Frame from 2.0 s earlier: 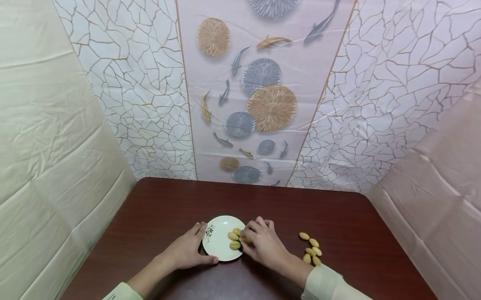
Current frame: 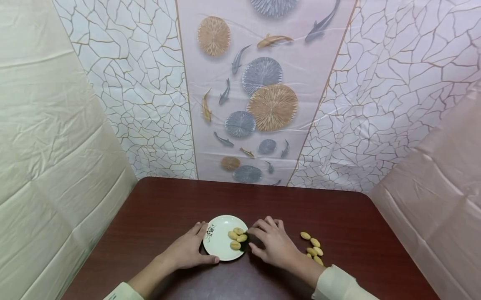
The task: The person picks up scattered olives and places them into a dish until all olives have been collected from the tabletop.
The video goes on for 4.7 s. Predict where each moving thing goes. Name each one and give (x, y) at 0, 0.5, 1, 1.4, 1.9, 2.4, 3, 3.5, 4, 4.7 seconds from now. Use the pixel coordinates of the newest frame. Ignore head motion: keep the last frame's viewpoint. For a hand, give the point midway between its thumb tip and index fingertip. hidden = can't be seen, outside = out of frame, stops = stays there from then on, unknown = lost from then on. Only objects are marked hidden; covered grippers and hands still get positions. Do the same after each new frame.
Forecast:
yellow olive: (305, 236) (305, 236) (305, 236) (305, 236) (305, 236) (305, 236) (305, 235) (301, 233) (291, 231) (275, 231)
right hand: (253, 237) (268, 236) (279, 235) (287, 234) (295, 232) (302, 232) (305, 235) (301, 233) (292, 232) (277, 232)

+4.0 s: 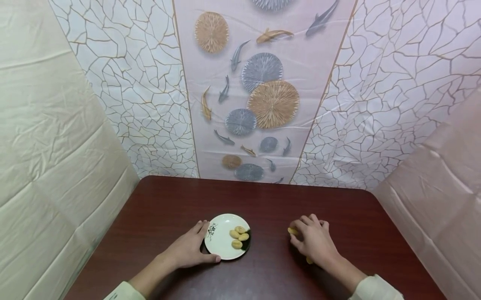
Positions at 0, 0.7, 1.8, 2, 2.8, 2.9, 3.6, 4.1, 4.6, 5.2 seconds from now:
yellow olive: (293, 231) (276, 230) (254, 232) (250, 234) (235, 239) (234, 238) (228, 237) stops
right hand: (294, 231) (279, 231) (256, 233) (254, 234) (238, 240) (237, 239) (232, 237) stops

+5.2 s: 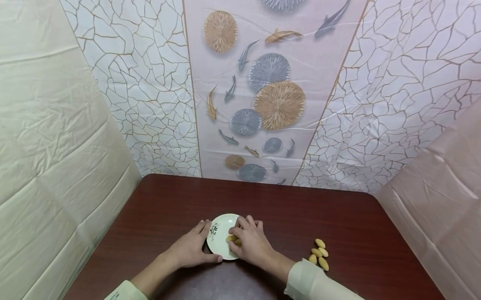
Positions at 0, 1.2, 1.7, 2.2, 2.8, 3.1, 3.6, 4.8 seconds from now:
right hand: (234, 238) (259, 241) (274, 243) (289, 247) (305, 253) (311, 255) (313, 260) (312, 262)

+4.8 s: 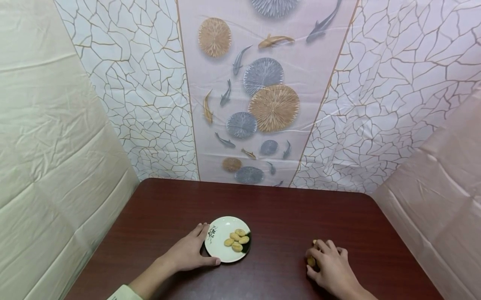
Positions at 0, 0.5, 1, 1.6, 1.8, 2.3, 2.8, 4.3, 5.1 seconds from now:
yellow olive: (311, 261) (312, 261) (309, 257) (296, 249) (289, 245) (272, 239) (257, 234) (236, 229) (233, 227)
right hand: (309, 262) (311, 262) (308, 257) (296, 250) (291, 247) (275, 239) (259, 235) (239, 230) (235, 228)

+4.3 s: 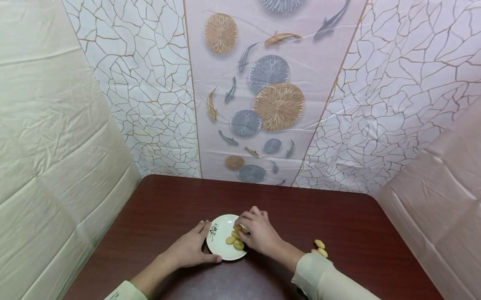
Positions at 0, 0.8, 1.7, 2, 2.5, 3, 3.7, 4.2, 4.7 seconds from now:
right hand: (241, 228) (237, 226) (237, 226) (240, 225) (250, 227) (268, 231) (291, 233) (302, 236) (310, 239)

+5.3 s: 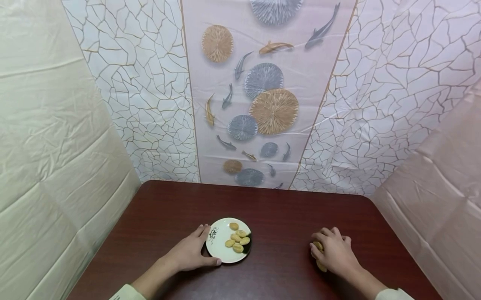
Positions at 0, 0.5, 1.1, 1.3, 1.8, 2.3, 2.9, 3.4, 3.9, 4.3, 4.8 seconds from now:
yellow olive: (318, 246) (318, 245) (314, 241) (310, 237) (294, 234) (280, 233) (267, 234) (255, 236) (246, 241) (238, 245) (233, 248)
right hand: (313, 242) (317, 241) (312, 238) (309, 236) (293, 233) (280, 233) (268, 235) (256, 237) (247, 241) (240, 246) (235, 248)

